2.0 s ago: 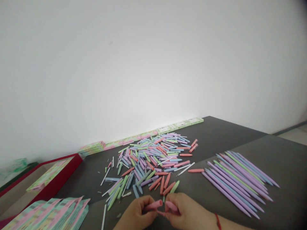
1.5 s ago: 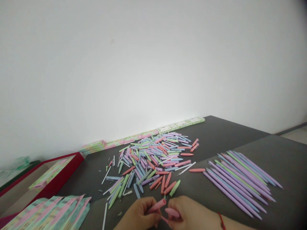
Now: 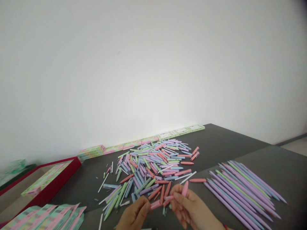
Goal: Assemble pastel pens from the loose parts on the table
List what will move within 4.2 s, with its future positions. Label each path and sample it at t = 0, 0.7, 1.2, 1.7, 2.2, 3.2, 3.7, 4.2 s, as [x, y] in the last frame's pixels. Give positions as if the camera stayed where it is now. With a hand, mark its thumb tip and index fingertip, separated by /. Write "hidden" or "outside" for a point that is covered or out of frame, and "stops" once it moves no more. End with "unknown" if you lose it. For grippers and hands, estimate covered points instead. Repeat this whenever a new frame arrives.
pink pen barrel: [156, 204] [150, 200] [138, 203] [129, 198] [135, 202] [143, 207] [143, 205] [144, 204]
pink pen tip section: [185, 190] [181, 201] [175, 204] [174, 217] [171, 224] [168, 226] stops
white pen refill: hidden outside outside outside outside [152, 216] [155, 212] [155, 211]
left hand: [150, 202]/[146, 217] [153, 204]/[154, 219] [143, 218]/[139, 218] [134, 195]/[134, 214] [142, 206]/[142, 219] [146, 223]/[146, 221] [156, 214]/[150, 218] [156, 214]/[151, 216]
right hand: [173, 192]/[172, 201] [175, 194]/[166, 211] [168, 201]/[167, 209] [177, 219]/[179, 217] [175, 221]/[168, 212] [168, 214]/[165, 214] [157, 201]/[160, 203] [155, 208]/[160, 208]

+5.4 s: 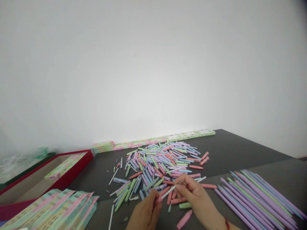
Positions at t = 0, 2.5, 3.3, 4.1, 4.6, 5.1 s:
pink pen tip section: [184, 220] [184, 220] [182, 204] [170, 216] [171, 223] outside
white pen refill: [168, 192] [164, 206] [160, 205] hidden hidden hidden
left hand: [159, 202]/[160, 207] [155, 211]/[161, 210] [150, 210]/[152, 216] [156, 228]/[165, 207] unknown
right hand: [174, 185]/[174, 187] [167, 206]/[169, 207] [187, 207]/[183, 205] [170, 221]/[172, 220] outside/[169, 225] outside

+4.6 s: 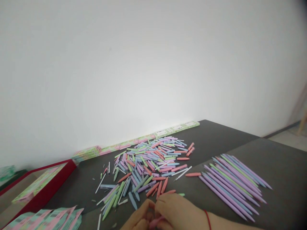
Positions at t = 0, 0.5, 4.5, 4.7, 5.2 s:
pink pen tip section: [156, 222] outside hidden hidden hidden
right hand: [156, 228]/[159, 221] outside [160, 210]/[158, 208] [157, 207]/[154, 212] [156, 210]/[153, 215]

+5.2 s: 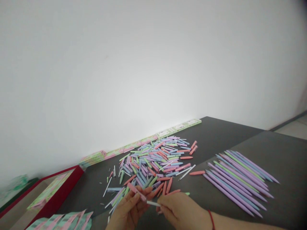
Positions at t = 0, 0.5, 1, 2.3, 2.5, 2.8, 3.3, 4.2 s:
pink pen barrel: [137, 192] [141, 195] [145, 194] [137, 198] [147, 205] [147, 202] [148, 195] hidden
white pen refill: [153, 204] [156, 204] [159, 202] [161, 197] [159, 196] [158, 198] [158, 197] hidden
left hand: [142, 193]/[142, 190] [148, 195]/[147, 194] [146, 191]/[148, 200] [141, 200]/[144, 199] [146, 201]/[149, 201] [148, 197]/[148, 187] [144, 198]/[150, 196] [155, 209]/[161, 207]
right hand: [162, 210]/[159, 215] [164, 207]/[160, 218] [164, 203]/[161, 214] [168, 200]/[167, 206] [165, 201]/[163, 211] [165, 206]/[160, 216] [165, 200]/[165, 207] [168, 209]/[165, 212]

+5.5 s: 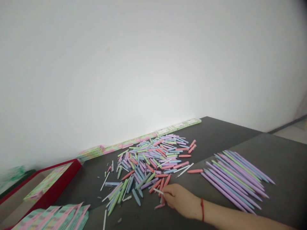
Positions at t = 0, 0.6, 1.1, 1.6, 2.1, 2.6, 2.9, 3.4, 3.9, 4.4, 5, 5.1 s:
pink pen barrel: hidden hidden [150, 219] [146, 199] [150, 190] [151, 193] [159, 198] [154, 192] [149, 181] [152, 188] [149, 190] [152, 191]
white pen refill: [159, 191] [159, 188] [158, 185] [157, 200] [160, 188] [161, 185] [162, 182] [161, 186] [161, 181] [165, 172] [164, 175] [163, 177]
right hand: [165, 195]/[163, 206] [164, 194]/[158, 200] [164, 190]/[160, 199] [165, 205]/[164, 211] [165, 188]/[162, 195] [164, 188]/[162, 196] [164, 185]/[163, 194] [165, 198]/[159, 200] [159, 191]/[156, 194] [159, 179]/[161, 183] [160, 185]/[159, 186] [160, 186]/[159, 187]

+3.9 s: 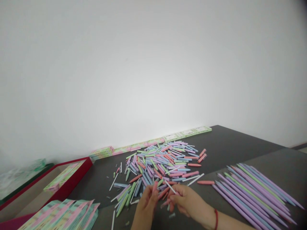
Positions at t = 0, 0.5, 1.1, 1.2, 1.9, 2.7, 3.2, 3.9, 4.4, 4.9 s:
pink pen barrel: [157, 185] [160, 193] [158, 195] [160, 196] [185, 211] [148, 187] [148, 187] [149, 188] [153, 191] [162, 201]
white pen refill: [170, 187] [175, 178] [173, 181] [172, 183] [178, 173] [173, 179] [173, 179] [173, 180] [173, 181] [173, 185]
left hand: [159, 192]/[160, 197] [157, 196]/[157, 204] [163, 199]/[164, 194] [164, 199]/[166, 198] [179, 210]/[183, 205] [159, 189]/[157, 194] [160, 189]/[158, 195] [161, 192]/[158, 196] [164, 193]/[163, 196] [163, 196]/[166, 207]
right hand: [168, 198]/[165, 200] [169, 184]/[170, 189] [169, 191]/[168, 192] [169, 192]/[167, 194] [174, 178]/[174, 182] [169, 187]/[170, 190] [170, 188]/[169, 192] [170, 186]/[172, 193] [169, 190]/[168, 195] [168, 193]/[165, 197]

